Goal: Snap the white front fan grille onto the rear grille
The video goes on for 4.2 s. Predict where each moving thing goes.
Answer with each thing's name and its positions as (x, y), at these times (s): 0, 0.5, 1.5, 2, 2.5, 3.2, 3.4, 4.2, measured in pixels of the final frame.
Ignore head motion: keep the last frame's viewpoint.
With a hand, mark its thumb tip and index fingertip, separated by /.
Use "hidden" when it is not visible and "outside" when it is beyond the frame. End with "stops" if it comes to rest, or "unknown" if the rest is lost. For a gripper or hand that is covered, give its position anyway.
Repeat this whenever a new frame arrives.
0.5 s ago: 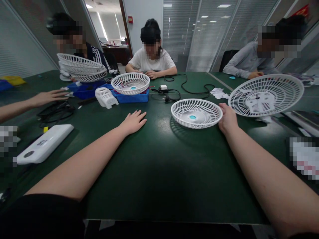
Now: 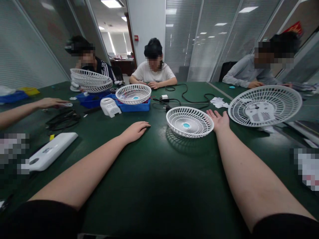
white front fan grille with turquoise center cap: (189, 122) (189, 122) (189, 122) (189, 122) (187, 121) (181, 125) (179, 148) (165, 183)
left hand: (146, 129)/(150, 126) (162, 120)/(163, 117) (165, 117)/(164, 114) (164, 112)/(162, 110) (166, 99)/(167, 100) (165, 101)/(169, 102) (171, 113)/(178, 112) (178, 128)/(182, 126)

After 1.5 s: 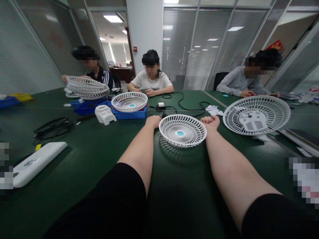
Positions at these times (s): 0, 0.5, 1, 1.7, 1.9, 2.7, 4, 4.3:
white front fan grille with turquoise center cap: (182, 131) (182, 131) (183, 130) (177, 134) (174, 159) (159, 200) (160, 196) (159, 200)
white rear fan grille with motor mount: (256, 117) (256, 117) (256, 117) (256, 117) (256, 117) (256, 116) (258, 116) (242, 116)
left hand: (162, 124)/(160, 122) (161, 120)/(159, 118) (162, 107)/(163, 108) (161, 109)/(165, 110) (167, 121)/(174, 120) (174, 137)/(178, 135) (164, 153)/(179, 146) (164, 154)/(179, 146)
right hand: (211, 116)/(212, 122) (215, 115)/(214, 121) (212, 113)/(212, 118) (182, 115)/(180, 119) (180, 130)/(173, 124) (222, 123)/(225, 125) (260, 134)/(288, 129) (244, 135)/(260, 128)

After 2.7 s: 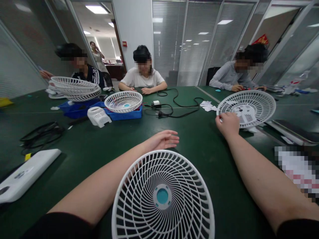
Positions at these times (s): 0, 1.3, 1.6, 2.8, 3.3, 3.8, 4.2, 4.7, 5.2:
white front fan grille with turquoise center cap: (162, 198) (164, 196) (164, 197) (152, 204) (151, 205) (150, 225) (147, 225) (169, 147) (174, 141)
white rear fan grille with motor mount: (246, 110) (248, 109) (234, 111) (182, 139) (180, 142) stops
left hand: (172, 136)/(176, 133) (164, 153)/(178, 144) (164, 154)/(178, 145) (150, 152)/(153, 151) (149, 162)/(155, 156) (148, 171)/(158, 166) (150, 165)/(156, 162) (129, 132)/(139, 127) (148, 144)/(147, 129)
right hand: (216, 118)/(219, 120) (250, 126)/(274, 120) (236, 128)/(250, 121) (203, 155)/(199, 145) (204, 156)/(202, 142) outside/(210, 212) outside/(199, 236) (209, 180)/(220, 169) (208, 157)/(211, 147)

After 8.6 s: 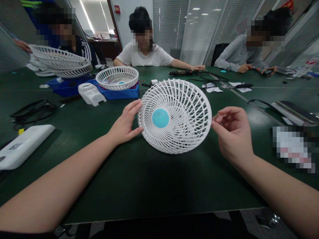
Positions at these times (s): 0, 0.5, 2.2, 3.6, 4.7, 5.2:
white rear fan grille with motor mount: (176, 120) (176, 120) (173, 121) hidden (257, 100) (257, 100)
left hand: (144, 132)/(142, 104) (144, 131)/(142, 104) (152, 114)/(140, 106) (146, 120)/(147, 117) (139, 109)/(139, 108) (128, 102)/(129, 101)
right hand: (209, 125)/(219, 114) (209, 123)/(215, 118) (166, 114)/(160, 81) unknown

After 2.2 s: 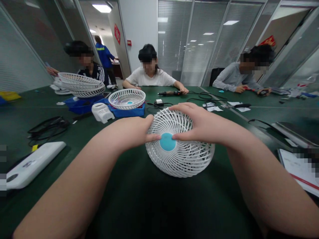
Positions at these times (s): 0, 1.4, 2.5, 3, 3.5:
white front fan grille with turquoise center cap: (177, 142) hidden hidden hidden (216, 127)
white rear fan grille with motor mount: (181, 147) hidden (254, 130) stops
left hand: (161, 138)/(150, 129) (152, 139)/(153, 136) (146, 128)/(146, 128) (136, 122)/(138, 121) (139, 124)/(140, 122)

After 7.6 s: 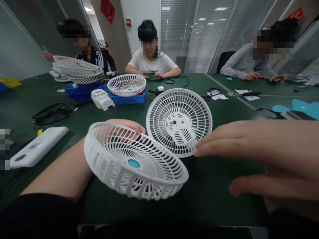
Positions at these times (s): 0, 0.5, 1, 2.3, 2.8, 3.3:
white front fan grille with turquoise center cap: (136, 161) (137, 166) (162, 122) (172, 120) stops
left hand: (141, 145)/(149, 145) (143, 144)/(150, 141) (137, 142)/(146, 139) (142, 132)/(146, 135) (145, 117)/(148, 121) (149, 112)/(153, 102)

